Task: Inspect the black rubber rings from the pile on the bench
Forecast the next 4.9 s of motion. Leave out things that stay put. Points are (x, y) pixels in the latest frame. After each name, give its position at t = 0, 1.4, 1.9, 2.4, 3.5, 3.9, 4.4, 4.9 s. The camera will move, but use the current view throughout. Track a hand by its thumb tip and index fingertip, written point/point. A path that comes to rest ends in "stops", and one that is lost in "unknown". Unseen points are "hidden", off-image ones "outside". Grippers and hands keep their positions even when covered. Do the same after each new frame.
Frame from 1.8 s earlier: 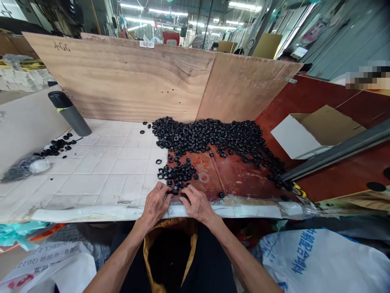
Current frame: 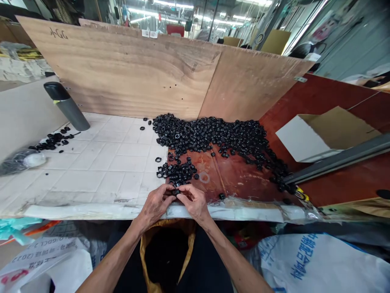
left hand: (174, 197)/(174, 190) (172, 194)/(172, 191) (171, 195)/(172, 191) (169, 193)/(170, 188) (171, 220)/(170, 217) (169, 188)/(172, 184) (169, 192)/(171, 184) (172, 191)/(173, 187)
right hand: (179, 194)/(179, 192) (176, 191)/(173, 185) (175, 192)/(173, 192) (175, 191)/(172, 188) (179, 206)/(181, 211) (188, 187)/(187, 184) (175, 193)/(173, 187) (176, 191)/(173, 188)

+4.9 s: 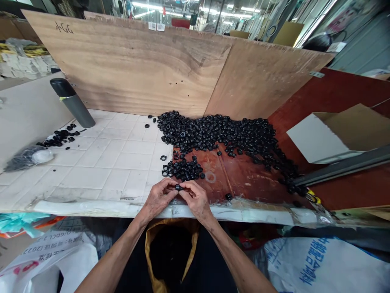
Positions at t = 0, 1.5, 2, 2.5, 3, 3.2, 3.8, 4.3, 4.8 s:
small stack of black rubber rings: (178, 187) (178, 189) (178, 188) (176, 203) (174, 224) hidden hidden hidden hidden
left hand: (178, 190)/(179, 186) (178, 192)/(180, 188) (176, 191)/(177, 186) (178, 207)/(179, 203) (169, 230)/(178, 222) (167, 209)/(167, 203) (166, 190)/(169, 180) (170, 193)/(170, 185) (171, 194)/(172, 189)
right hand: (182, 191)/(179, 187) (181, 192)/(180, 188) (181, 192)/(180, 193) (181, 203)/(179, 204) (176, 221)/(178, 230) (188, 208)/(190, 208) (188, 189)/(186, 185) (175, 190)/(172, 186) (175, 189)/(173, 189)

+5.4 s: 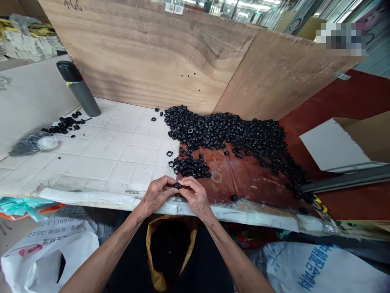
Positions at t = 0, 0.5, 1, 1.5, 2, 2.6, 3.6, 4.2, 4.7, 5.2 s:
small stack of black rubber rings: (177, 186) (178, 187) (176, 185) (179, 213) hidden hidden hidden hidden hidden hidden
left hand: (178, 190)/(178, 185) (178, 191)/(179, 187) (177, 188)/(176, 184) (173, 216)/(183, 212) (190, 187)/(187, 184) (180, 185)/(181, 178) (184, 187)/(183, 180) stops
right hand: (181, 188)/(178, 185) (181, 184)/(181, 188) (180, 190)/(181, 193) (180, 207)/(184, 216) (211, 180)/(213, 171) (197, 189)/(193, 185) (187, 184)/(187, 179) (185, 185)/(184, 185) (188, 183)/(187, 185) (186, 187)/(184, 183)

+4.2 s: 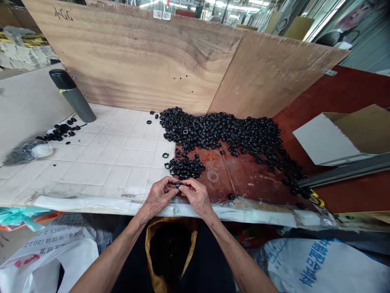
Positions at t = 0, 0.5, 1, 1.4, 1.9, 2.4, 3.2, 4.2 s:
right hand: (181, 187)/(180, 187) (184, 184)/(183, 186) (182, 188)/(180, 184) (181, 187)/(181, 188) (182, 185)/(180, 186) (182, 187)/(177, 188) (182, 186)/(183, 178) (181, 187)/(180, 185)

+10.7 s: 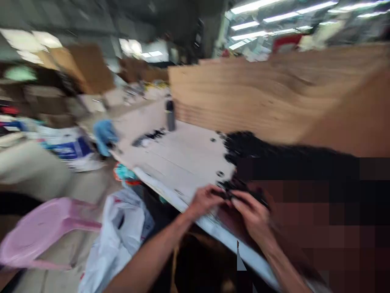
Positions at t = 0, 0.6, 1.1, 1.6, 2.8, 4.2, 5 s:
small stack of black rubber rings: (227, 195) (230, 198) (232, 201) (232, 199) (234, 194) (229, 198) (229, 197)
left hand: (212, 182)/(214, 183) (231, 204)/(231, 197) (233, 206)/(234, 200) (232, 205)/(233, 199) (231, 199)/(230, 195) (229, 202)/(230, 197) (227, 200)/(227, 195)
right hand: (235, 200)/(230, 195) (235, 200)/(232, 198) (233, 199)/(233, 207) (234, 203)/(231, 199) (230, 198)/(230, 196) (233, 200)/(230, 203) (233, 201)/(231, 204)

